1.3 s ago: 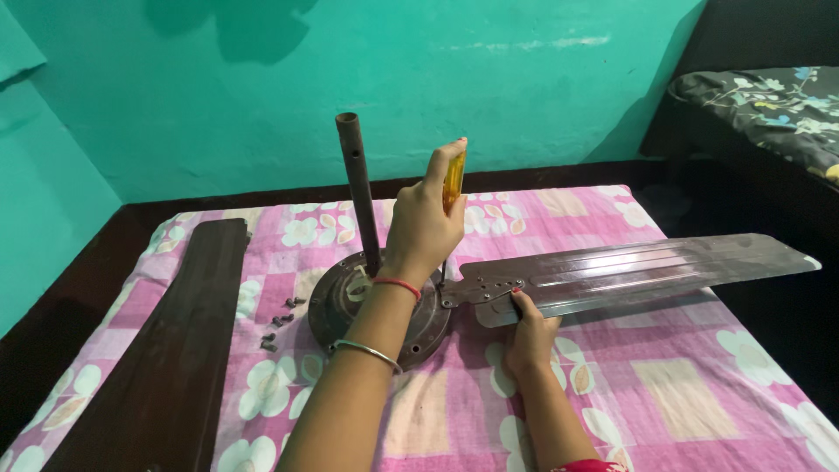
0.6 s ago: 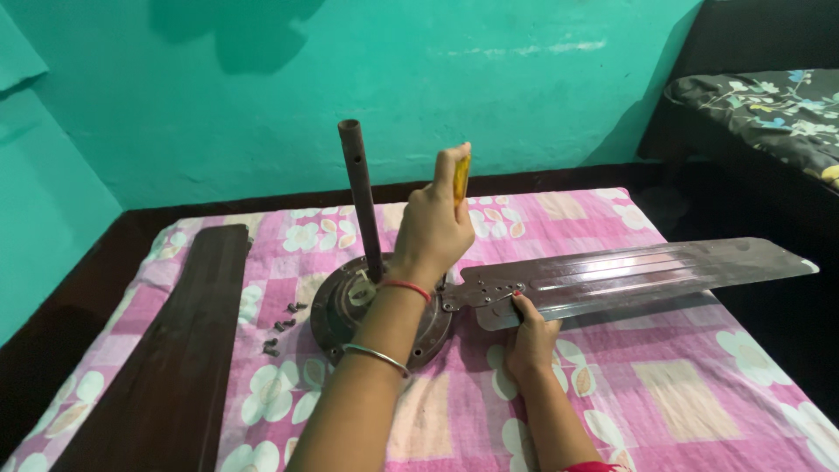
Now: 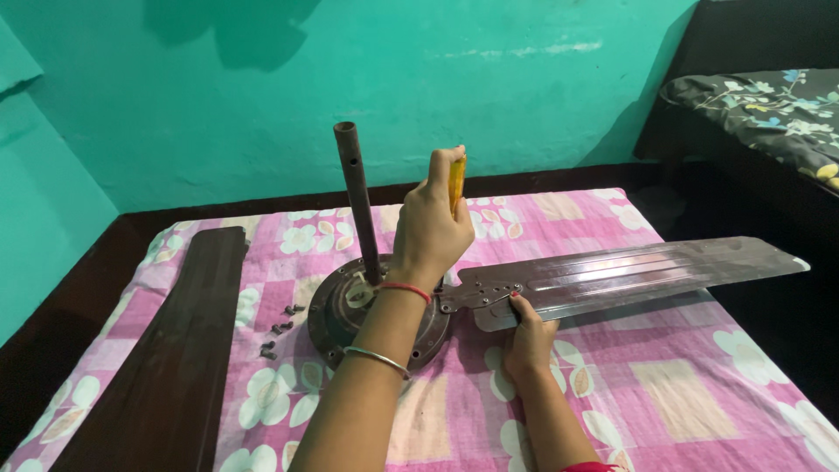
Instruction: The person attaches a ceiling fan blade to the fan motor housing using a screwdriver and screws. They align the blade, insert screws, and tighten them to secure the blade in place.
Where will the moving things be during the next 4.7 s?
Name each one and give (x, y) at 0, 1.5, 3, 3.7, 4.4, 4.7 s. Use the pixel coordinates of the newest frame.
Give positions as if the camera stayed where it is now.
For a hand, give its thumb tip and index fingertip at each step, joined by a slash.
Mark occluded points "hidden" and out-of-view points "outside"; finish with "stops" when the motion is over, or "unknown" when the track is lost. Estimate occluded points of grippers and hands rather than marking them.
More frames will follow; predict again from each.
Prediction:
left hand: (463, 192)/(458, 149) (451, 198)/(440, 150) (464, 184)/(455, 155) (476, 189)/(469, 151) (472, 189)/(468, 145) (482, 193)/(474, 150)

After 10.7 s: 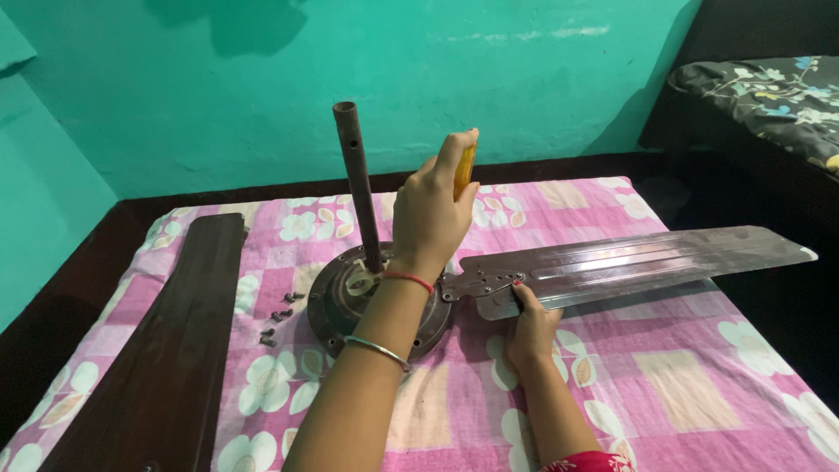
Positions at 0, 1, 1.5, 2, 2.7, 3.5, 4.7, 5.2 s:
brown fan blade with bracket: (628, 265) (628, 266) (628, 266) (629, 267) (618, 278) (607, 280) stops
left hand: (479, 182)/(471, 133) (467, 183)/(454, 137) (462, 184)/(441, 139) (461, 183)/(452, 132) (465, 186)/(459, 133) (461, 185)/(451, 133) (464, 184)/(467, 126) (462, 185)/(462, 118)
right hand: (519, 284)/(533, 275) (518, 285)/(535, 275) (518, 285)/(533, 275) (519, 285)/(533, 275) (518, 287)/(523, 281) (463, 280)/(469, 256) (439, 278)/(447, 269) (440, 275)/(446, 267)

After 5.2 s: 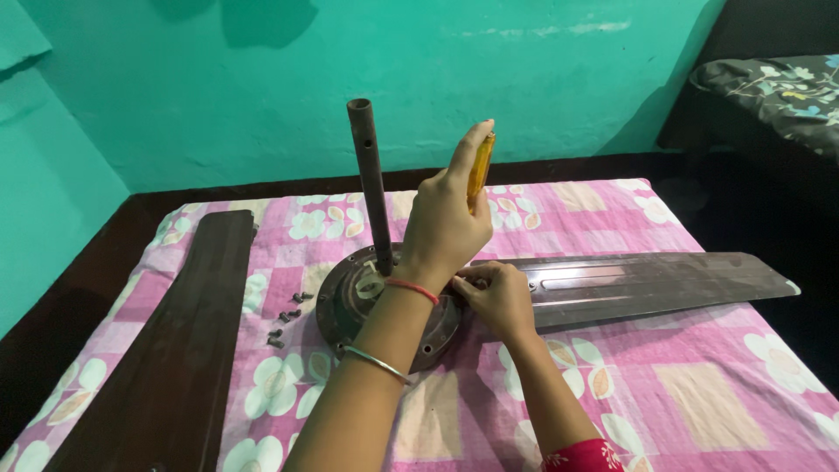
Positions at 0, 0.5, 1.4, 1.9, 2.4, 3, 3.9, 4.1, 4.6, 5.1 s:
left hand: (484, 186)/(487, 116) (501, 191)/(499, 129) (487, 179)/(492, 118) (483, 182)/(487, 123) (485, 189)/(486, 125) (479, 183)/(472, 124) (488, 189)/(479, 131) (490, 186)/(480, 124) (488, 189)/(481, 125) (483, 189)/(471, 127)

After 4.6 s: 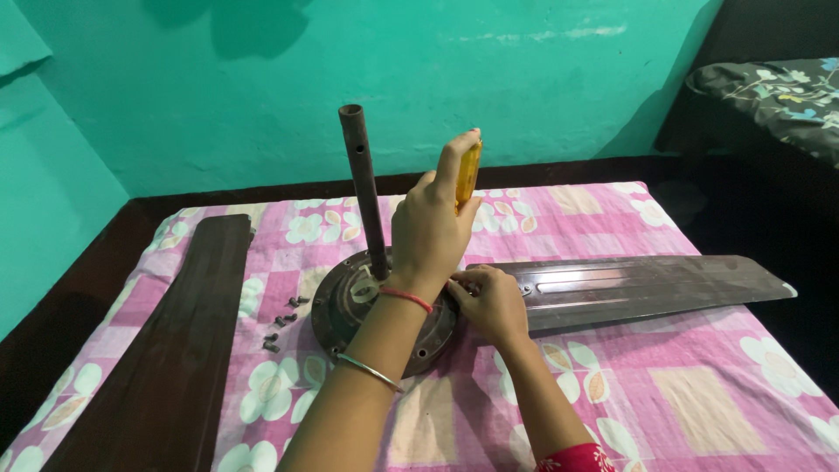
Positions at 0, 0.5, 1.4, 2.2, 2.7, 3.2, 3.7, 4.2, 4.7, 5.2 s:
yellow-handled screwdriver: (463, 202) (454, 206) (457, 200) (458, 209) (459, 207) (465, 205) (472, 206) (471, 203) (484, 200) (465, 202)
left hand: (478, 196)/(469, 134) (473, 196)/(459, 135) (467, 195)/(460, 132) (480, 201)/(464, 141) (477, 197)/(466, 138) (478, 202)/(477, 138) (485, 196)/(483, 136) (481, 197)/(483, 133) (481, 203)/(497, 136) (470, 201)/(473, 131)
right hand: (450, 283)/(451, 272) (449, 281)/(452, 271) (447, 282)/(453, 272) (448, 282)/(453, 272) (448, 282)/(453, 272) (448, 282)/(456, 274) (452, 284)/(458, 275) (452, 285)/(458, 275) (454, 287)/(466, 282) (447, 283)/(454, 274)

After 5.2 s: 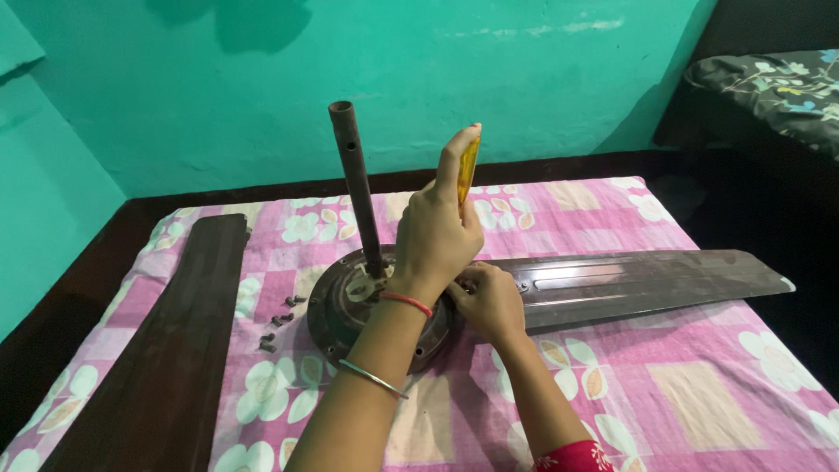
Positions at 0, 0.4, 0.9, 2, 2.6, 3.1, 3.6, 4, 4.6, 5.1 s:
yellow-handled screwdriver: (461, 199) (465, 206) (459, 203) (445, 209) (445, 214) (411, 247) (432, 414) (383, 423) (383, 423) hidden
small dark screw: hidden hidden hidden hidden hidden (447, 272) (464, 267) (388, 309) (253, 308) (267, 303)
left hand: (466, 198)/(469, 128) (484, 200)/(479, 135) (478, 192)/(466, 136) (472, 197)/(455, 136) (474, 202)/(451, 140) (445, 242)/(399, 173) (452, 411)/(446, 400) (303, 303)/(301, 298) (224, 330)/(225, 322) (227, 329)/(226, 319)
right hand: (444, 281)/(451, 272) (448, 283)/(453, 273) (448, 280)/(452, 271) (443, 282)/(447, 271) (453, 282)/(448, 275) (454, 275)/(452, 268) (468, 269)/(469, 259) (397, 317)/(391, 304) (269, 328)/(256, 316) (270, 292)/(259, 288)

